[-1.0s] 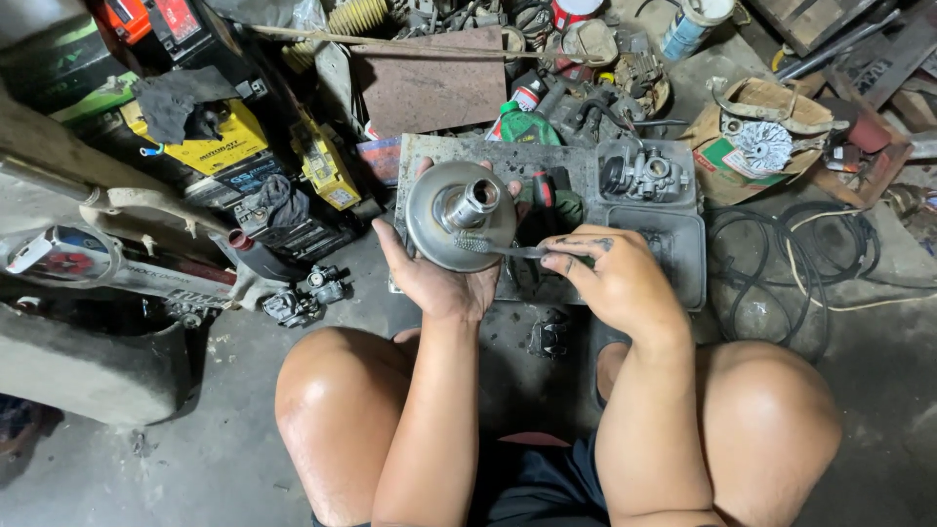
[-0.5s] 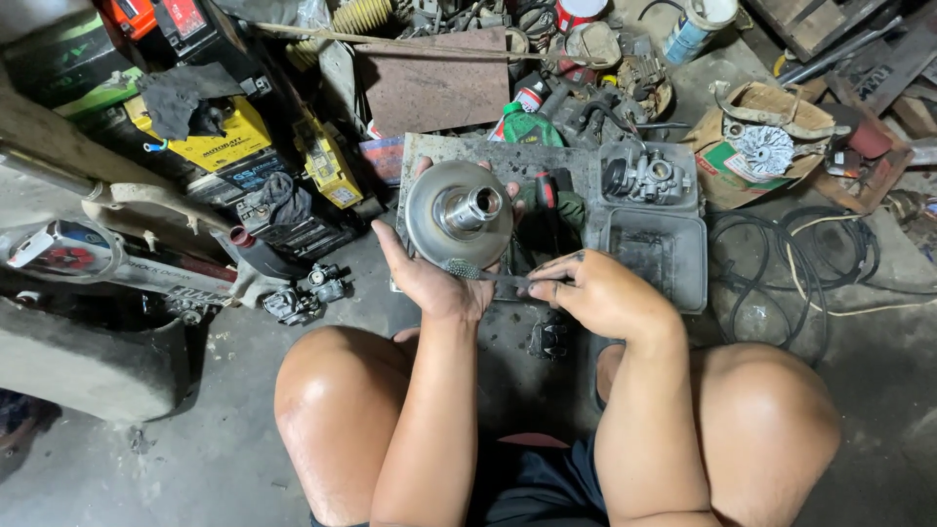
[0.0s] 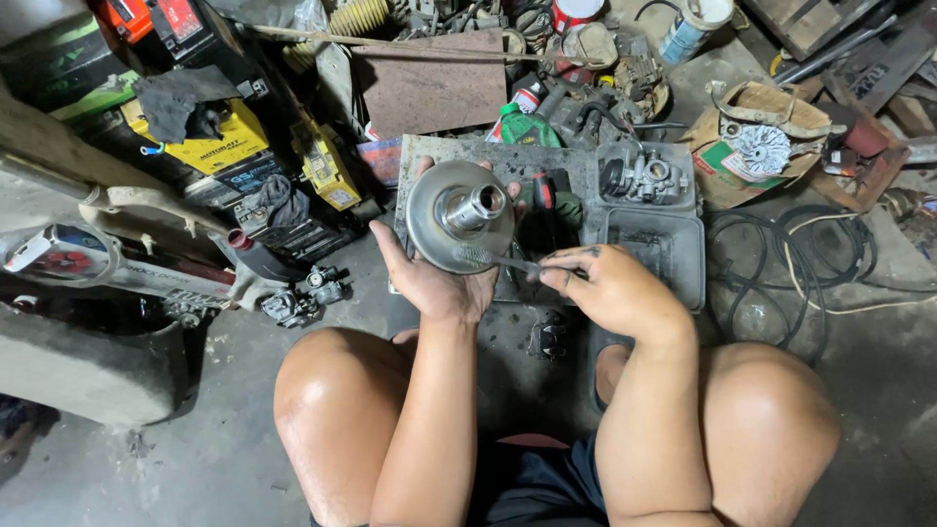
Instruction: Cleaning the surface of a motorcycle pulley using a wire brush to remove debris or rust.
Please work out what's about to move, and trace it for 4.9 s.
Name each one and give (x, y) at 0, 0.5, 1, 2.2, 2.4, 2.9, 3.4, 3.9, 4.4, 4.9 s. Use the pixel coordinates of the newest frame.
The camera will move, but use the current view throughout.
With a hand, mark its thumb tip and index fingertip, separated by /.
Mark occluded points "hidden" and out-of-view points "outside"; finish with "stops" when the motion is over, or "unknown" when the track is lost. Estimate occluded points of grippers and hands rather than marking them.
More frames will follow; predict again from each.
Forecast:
round silver metal pulley: (460, 215) (458, 217) (443, 218) (441, 215) (443, 215) (456, 214) (489, 210) (537, 219) (544, 218) (546, 225)
small wire brush: (517, 263) (510, 269) (504, 265) (517, 257) (529, 249) (548, 222) (568, 248) (611, 217) (612, 233) (623, 211)
left hand: (367, 222)/(427, 163) (366, 230)/(420, 164) (362, 245)/(391, 173) (356, 238)/(395, 166) (352, 237)/(398, 165) (362, 225)/(421, 158) (400, 212)/(461, 151) (440, 201)/(521, 156) (454, 199)/(539, 151) (450, 195)/(547, 156)
right hand: (548, 275)/(546, 269) (538, 278)/(535, 276) (527, 277)/(523, 273) (544, 271)/(544, 262) (557, 263)/(554, 256) (572, 243)/(571, 235) (599, 264)/(593, 260) (634, 239)/(632, 231) (636, 254)/(631, 248) (642, 236)/(645, 226)

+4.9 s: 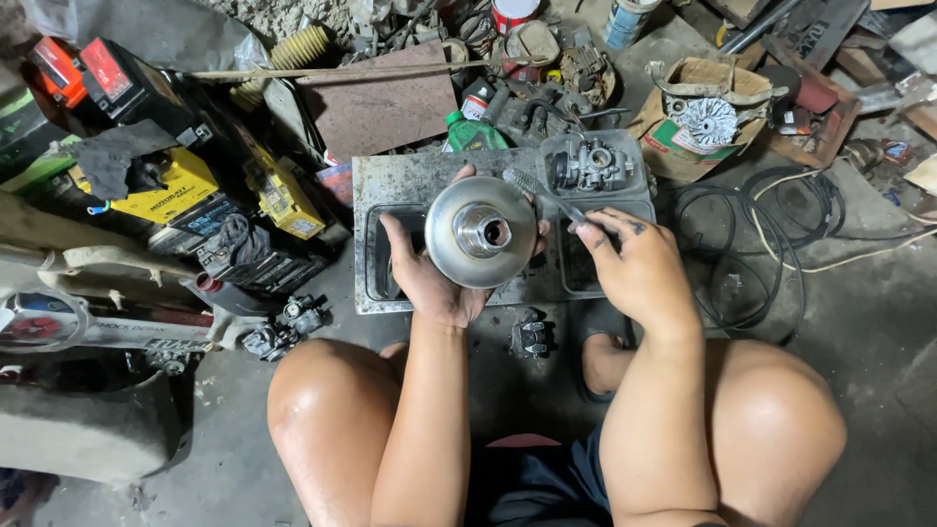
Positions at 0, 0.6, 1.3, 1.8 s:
round silver metal pulley: (482, 231) (464, 232) (462, 240) (458, 241)
small wire brush: (561, 205) (552, 225) (529, 228) (517, 217)
left hand: (381, 215)/(471, 163) (361, 224)/(446, 165) (353, 226)/(451, 171) (351, 224)/(451, 170)
right hand: (580, 227)/(586, 216) (579, 244)/(578, 236) (556, 240)/(555, 233) (547, 232)/(547, 224)

